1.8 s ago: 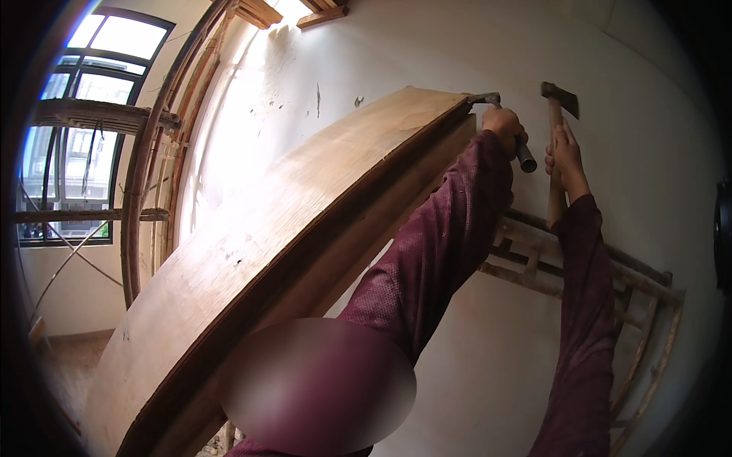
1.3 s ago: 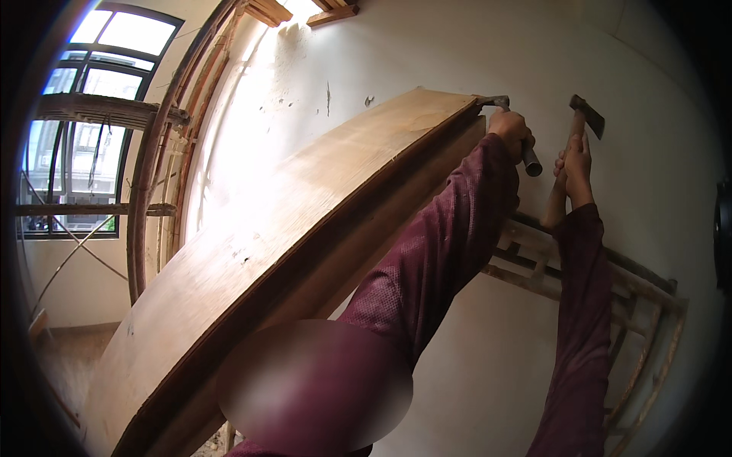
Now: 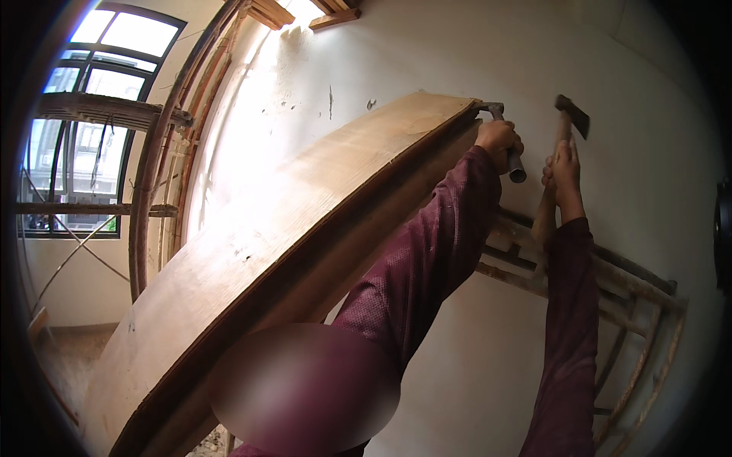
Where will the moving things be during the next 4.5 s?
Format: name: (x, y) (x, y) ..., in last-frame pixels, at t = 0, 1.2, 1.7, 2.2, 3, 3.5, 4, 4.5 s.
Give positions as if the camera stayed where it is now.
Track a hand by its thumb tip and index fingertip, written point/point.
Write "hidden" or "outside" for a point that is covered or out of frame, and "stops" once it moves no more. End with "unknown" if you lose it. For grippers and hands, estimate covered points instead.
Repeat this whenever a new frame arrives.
wooden-handled hatchet: (563, 139) (508, 134) (537, 174) (528, 151) (561, 231) (455, 372) (415, 432) (371, 423)
metal adze hammer with dark handle: (506, 137) (484, 127) (471, 133) (463, 140) hidden hidden (279, 375) (246, 315)
left hand: (510, 118)/(510, 119) (491, 116)/(493, 117) (481, 143)/(479, 150) (478, 152)/(472, 157) (509, 133)/(497, 142) (241, 84)/(229, 111) (232, 422)/(239, 372) (217, 382)/(220, 326)
right hand: (555, 136)/(556, 130) (528, 135)/(536, 131) (535, 174)/(530, 170) (523, 147)/(521, 144) (574, 211)/(566, 210) (450, 385)/(456, 359) (399, 454)/(408, 419) (366, 442)/(365, 414)

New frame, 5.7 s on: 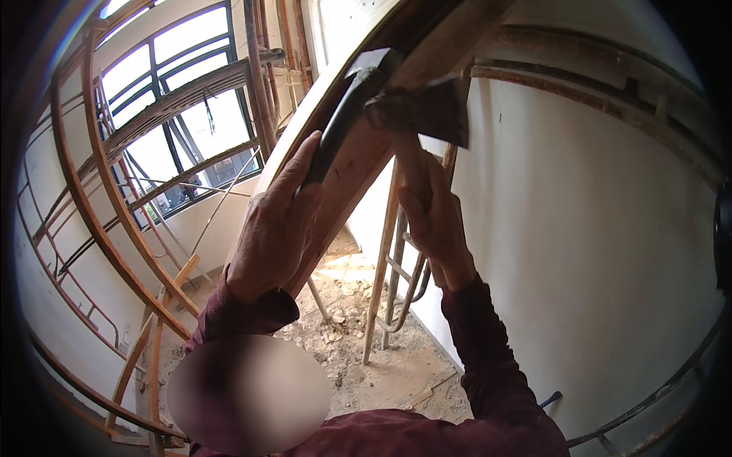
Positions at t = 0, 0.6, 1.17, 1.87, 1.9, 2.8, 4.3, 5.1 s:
wooden-handled hatchet: (415, 166) (453, 117) (512, 82) (443, 100) (449, 100) (428, 315) (372, 358) (359, 365)
metal adze hammer with dark handle: (341, 120) (325, 122) (330, 133) (319, 163) (337, 168) (303, 314) (278, 351) (273, 349)
left hand: (313, 194)/(309, 152) (309, 195)/(307, 148) (315, 192)/(319, 156) (335, 218)/(333, 236) (351, 233)/(348, 242) (291, 351)/(280, 335) (266, 377)/(259, 367) (269, 372)/(260, 368)
right hand: (406, 191)/(428, 152) (451, 143)/(460, 135) (496, 111)/(498, 121) (439, 130)/(453, 124) (442, 135)/(455, 131) (417, 336)/(425, 319) (359, 378)/(376, 366) (348, 391)/(361, 374)

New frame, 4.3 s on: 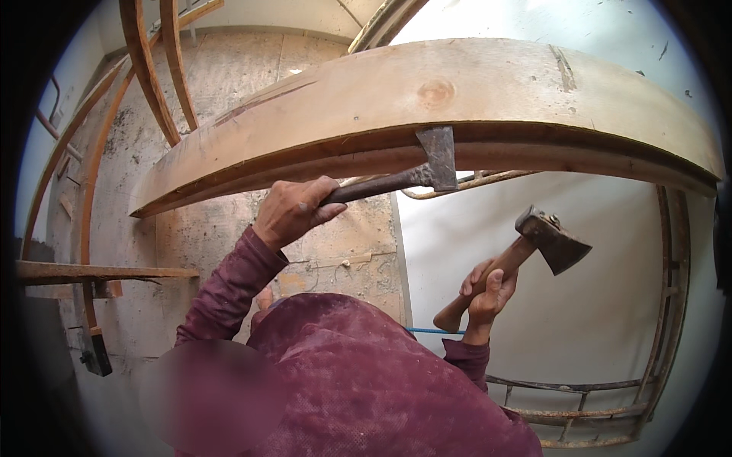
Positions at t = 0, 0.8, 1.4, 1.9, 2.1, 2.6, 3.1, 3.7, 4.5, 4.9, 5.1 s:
wooden-handled hatchet: (511, 258) (496, 257) (465, 260) (443, 267) (404, 220) (431, 240) (483, 272) (455, 225) (451, 264) (472, 251) (533, 311)
metal adze hammer with dark handle: (383, 184) (363, 174) (344, 167) (341, 168) (341, 166) (353, 174) (356, 172) (357, 170) (361, 182) (364, 194) (353, 173)
left hand: (340, 209)/(332, 192) (337, 201)/(329, 191) (324, 201)/(311, 196) (320, 207)/(305, 204) (319, 207)/(298, 208) (326, 205)/(303, 210) (323, 203)/(304, 212) (324, 196)/(306, 209) (334, 215)/(322, 218) (339, 219)/(326, 224) (325, 200)/(307, 215)
right hand: (500, 272)/(494, 260) (484, 279)/(475, 259) (427, 244)/(427, 247) (404, 230)/(407, 238) (392, 227)/(402, 219) (410, 243)/(413, 245) (453, 252)/(461, 250) (423, 234)/(425, 234) (418, 257)/(423, 267) (443, 245)/(446, 259) (515, 268)/(527, 277)

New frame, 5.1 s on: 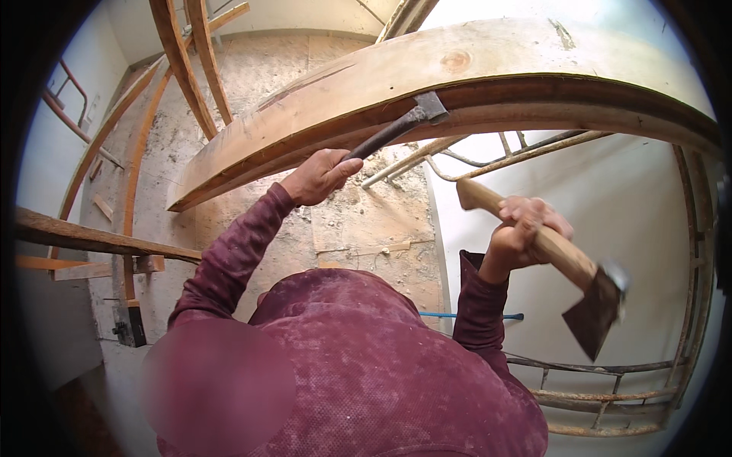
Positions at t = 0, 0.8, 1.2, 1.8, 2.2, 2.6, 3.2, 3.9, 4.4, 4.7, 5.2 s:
wooden-handled hatchet: (554, 247) (456, 185) (450, 226) (439, 267) (417, 280) (390, 273) (400, 278) (387, 208) (405, 220) (411, 209) (409, 207)
metal adze hammer with dark handle: (383, 136) (386, 132) (375, 132) (399, 162) (322, 233) (306, 187) (311, 172) (297, 173) (301, 173) (292, 170) (286, 170)
left hand: (359, 159)/(344, 175) (373, 162)/(371, 167) (366, 156)/(353, 163) (394, 189)/(394, 208) (304, 247)/(288, 239) (285, 202)/(275, 209) (297, 192)/(291, 201) (275, 195)/(270, 215) (282, 196)/(279, 227) (276, 194)/(273, 227) (269, 192)/(269, 225)
right hand: (531, 204)/(544, 214) (436, 182)/(441, 181) (429, 226)/(435, 234) (419, 269)/(424, 275) (400, 285)/(406, 290) (371, 283)/(379, 286) (384, 284)/(393, 283) (356, 198)/(361, 205) (357, 198)/(361, 202) (379, 190)/(384, 198) (361, 185)/(362, 191)

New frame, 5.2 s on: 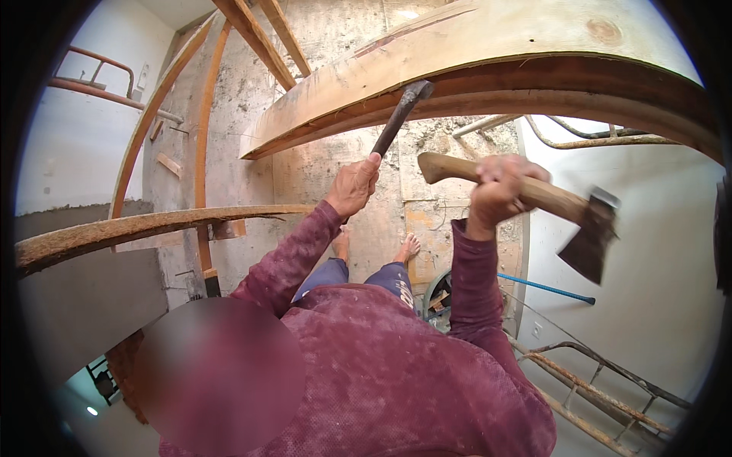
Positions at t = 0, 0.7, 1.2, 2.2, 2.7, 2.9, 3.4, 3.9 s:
wooden-handled hatchet: (538, 193) (480, 157) (477, 177) (476, 197) (460, 246) (469, 251) (456, 245) (479, 241)
metal adze hammer with dark handle: (391, 128) (384, 136) (372, 128) (339, 123) (381, 137) (395, 157) (326, 272) (301, 217)
left hand: (373, 154)/(371, 188) (374, 163)/(372, 193) (360, 153)/(353, 175) (329, 142)/(310, 146) (393, 166)/(385, 172) (411, 195)/(401, 204) (328, 293)/(321, 293) (311, 243)/(311, 239)
right hand: (487, 158)/(489, 167) (451, 164)/(453, 157) (447, 166)/(453, 170) (452, 183)/(453, 200) (457, 263)/(463, 255) (470, 270)/(474, 259) (456, 272)/(464, 269) (463, 245)/(467, 247)

